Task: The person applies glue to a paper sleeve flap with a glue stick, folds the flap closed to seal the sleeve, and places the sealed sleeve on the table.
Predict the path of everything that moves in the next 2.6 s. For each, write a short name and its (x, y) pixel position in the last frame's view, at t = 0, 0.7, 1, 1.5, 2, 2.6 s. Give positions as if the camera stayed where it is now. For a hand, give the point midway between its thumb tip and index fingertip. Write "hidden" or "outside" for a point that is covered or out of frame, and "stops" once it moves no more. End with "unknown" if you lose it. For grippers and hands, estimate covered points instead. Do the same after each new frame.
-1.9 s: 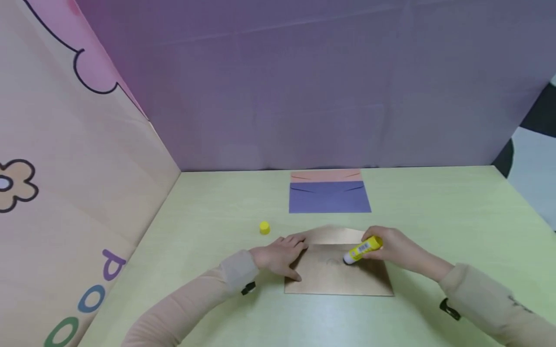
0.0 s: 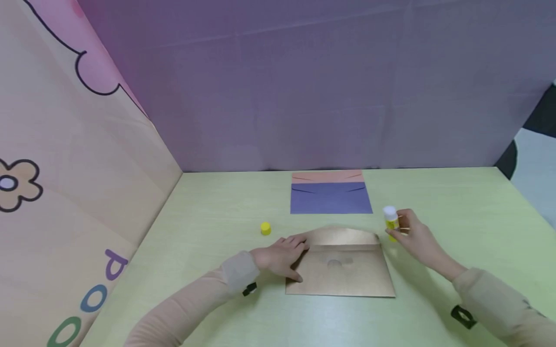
yellow glue stick: (392, 224) (414, 220) (417, 220) stops
right hand: (392, 223) (415, 216) (418, 217) (419, 219) (419, 220) (428, 217)

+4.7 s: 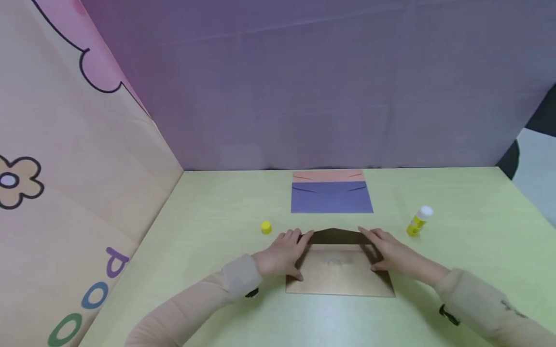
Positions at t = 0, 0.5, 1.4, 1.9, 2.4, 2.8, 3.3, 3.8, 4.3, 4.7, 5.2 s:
left hand: (310, 255) (309, 263) stops
right hand: (367, 248) (367, 257) (367, 261) (365, 261) (355, 262) (343, 264) (331, 262) (328, 259) (341, 262) (355, 260) (364, 260)

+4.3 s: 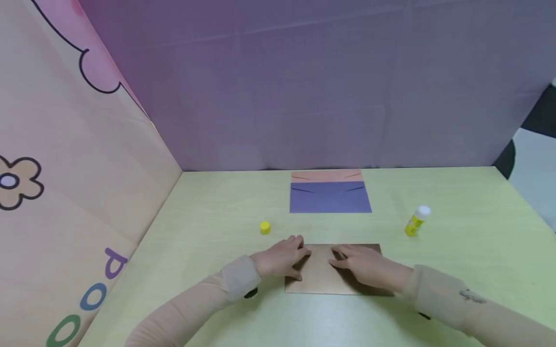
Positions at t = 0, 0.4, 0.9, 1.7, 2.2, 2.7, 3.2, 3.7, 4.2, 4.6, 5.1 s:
brown paper envelope: (338, 268) (338, 268) (338, 268) (337, 268) (337, 269) (337, 269) (337, 258) (338, 236) (335, 221) (332, 213) (332, 210)
left hand: (309, 266) (309, 265) (308, 266) (300, 255) (290, 252) (289, 260) (289, 250) (291, 228) (290, 215) (290, 209) (291, 206)
right hand: (340, 262) (354, 260) (362, 260) (366, 253) (386, 250) (386, 256) (387, 250) (386, 231) (380, 213) (375, 207) (373, 205)

